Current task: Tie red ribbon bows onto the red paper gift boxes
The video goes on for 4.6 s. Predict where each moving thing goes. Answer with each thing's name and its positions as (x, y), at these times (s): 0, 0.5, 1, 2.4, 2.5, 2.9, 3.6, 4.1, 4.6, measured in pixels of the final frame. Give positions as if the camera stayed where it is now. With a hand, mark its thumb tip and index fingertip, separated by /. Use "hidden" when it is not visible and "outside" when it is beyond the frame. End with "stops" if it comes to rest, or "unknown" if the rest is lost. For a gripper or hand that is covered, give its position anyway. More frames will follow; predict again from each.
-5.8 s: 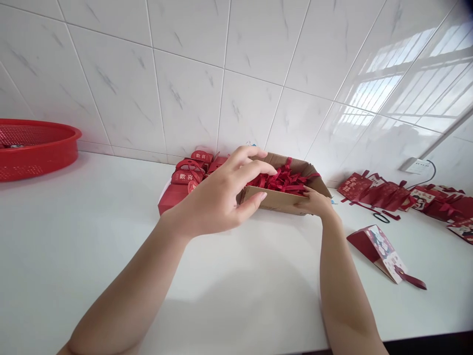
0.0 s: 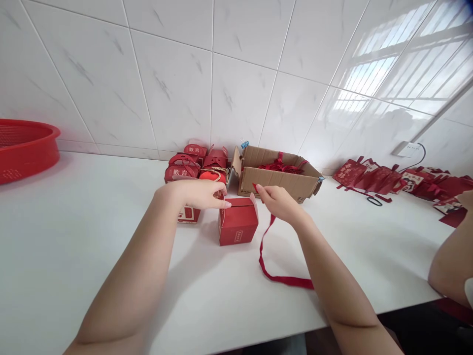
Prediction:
red satin ribbon: (263, 264) (263, 261) (262, 259) (270, 233) (268, 231) (268, 238) stops
left hand: (233, 205)/(225, 199) (230, 205)/(232, 206) (229, 217)/(231, 210) unknown
right hand: (256, 187)/(268, 203) (261, 204)/(278, 213) (258, 201)/(273, 213) (272, 184)/(272, 196) (262, 187)/(264, 199) (247, 200)/(250, 214) (245, 199)/(248, 212) (243, 199)/(245, 211) (241, 199)/(240, 210)

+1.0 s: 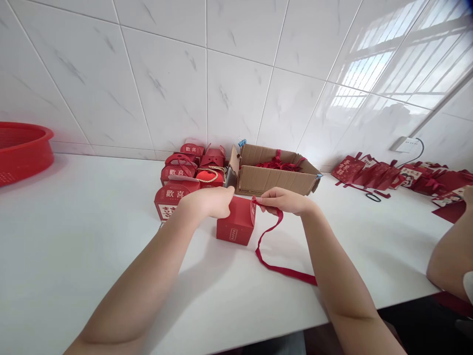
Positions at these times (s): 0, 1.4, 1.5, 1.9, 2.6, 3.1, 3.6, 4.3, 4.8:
red satin ribbon: (260, 258) (267, 233) (265, 230) (265, 237) (264, 237) (264, 236) (264, 235) (262, 215) (248, 206)
right hand: (255, 200)/(271, 212) (268, 182)/(268, 195) (258, 186)/(260, 198) (244, 199)/(247, 213) (242, 198)/(246, 211) (239, 199)/(242, 211) (237, 198)/(237, 210) (265, 232)/(260, 208) (277, 208)/(269, 195)

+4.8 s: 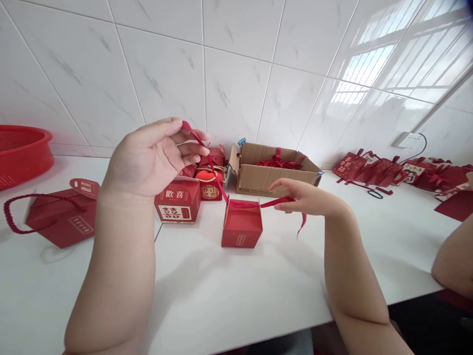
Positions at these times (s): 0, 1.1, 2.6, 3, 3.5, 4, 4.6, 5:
red paper gift box: (242, 224) (244, 225) (244, 263) (234, 266) (229, 267) (247, 252) stops
red satin ribbon: (248, 206) (267, 200) (274, 228) (272, 244) (261, 233) (275, 227) (275, 223) (275, 221)
left hand: (182, 123)/(186, 131) (212, 133)/(201, 115) (231, 113)/(224, 125) (230, 116)/(222, 121) (204, 105)/(191, 105) (222, 110)/(191, 102) (235, 114)/(199, 103) (242, 114)/(208, 107)
right hand: (277, 207)/(269, 194) (309, 149)/(302, 152) (332, 132)/(312, 142) (311, 143)/(299, 150) (304, 139)/(292, 140) (313, 137)/(305, 134) (306, 137)/(294, 138) (307, 138)/(294, 140)

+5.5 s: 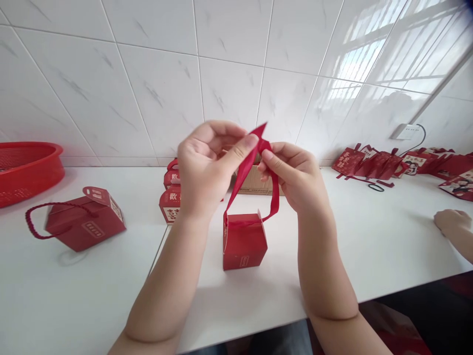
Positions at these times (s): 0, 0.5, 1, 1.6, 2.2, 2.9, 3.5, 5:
red satin ribbon: (274, 197) (271, 188) (263, 178) (261, 177) (244, 179) (242, 174) (255, 173) (244, 229)
left hand: (261, 138)/(243, 137) (262, 152)/(245, 144) (263, 146)/(244, 161) (251, 157)/(246, 159) (245, 170)/(242, 160) (245, 171)/(241, 162) (222, 167)/(215, 156) (149, 238)/(146, 234)
right hand: (268, 150)/(260, 155) (264, 147)/(249, 169) (255, 157)/(252, 173) (256, 152)/(249, 158) (254, 178)/(247, 182) (252, 170)/(242, 174) (283, 166)/(278, 170) (317, 240)/(319, 250)

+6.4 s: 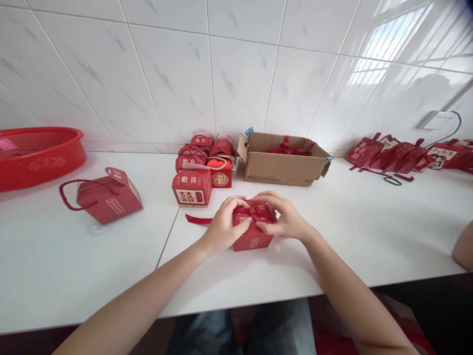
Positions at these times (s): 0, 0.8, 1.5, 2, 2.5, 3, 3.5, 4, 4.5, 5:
red satin ribbon: (251, 213) (255, 213) (251, 213) (251, 210) (249, 207) (250, 210) (251, 212) (257, 212) (261, 209) (267, 198)
left hand: (250, 218)/(251, 211) (241, 204)/(228, 220) (240, 204)/(233, 218) (236, 204)/(229, 217) (232, 205)/(229, 217) (232, 207)/(229, 211) (235, 211)/(232, 205) (241, 219)/(234, 204) (247, 213)/(242, 200) (265, 201)/(264, 202)
right hand: (258, 225)/(250, 204) (270, 212)/(274, 211) (269, 206)/(276, 220) (270, 206)/(274, 219) (273, 206)/(272, 217) (274, 196)/(275, 228) (276, 203)/(280, 215) (281, 206)/(276, 208) (286, 200)/(286, 208) (279, 203)/(269, 198)

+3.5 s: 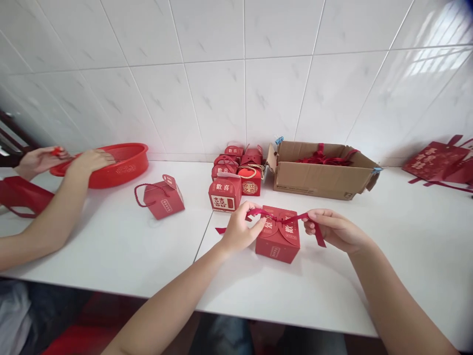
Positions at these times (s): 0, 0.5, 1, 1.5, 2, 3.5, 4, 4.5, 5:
red paper gift box: (278, 235) (282, 238) (285, 238) (286, 243) (286, 243) (280, 239) stops
red satin ribbon: (280, 221) (286, 222) (291, 219) (298, 208) (297, 209) (285, 218) (284, 219) (289, 220) (290, 225)
left hand: (264, 218)/(261, 211) (270, 227)/(263, 211) (277, 222)/(271, 208) (295, 211)/(295, 213) (290, 205)/(283, 216) (273, 201)/(274, 199) (284, 210)/(281, 210) (284, 206)/(279, 208) (272, 217)/(259, 222)
right hand: (308, 215)/(312, 227) (314, 219)/(308, 220) (320, 213)/(319, 221) (311, 215)/(300, 209) (300, 218)/(291, 212) (282, 218)/(297, 225) (283, 222)/(298, 229) (286, 217)/(280, 216) (293, 226)/(288, 228)

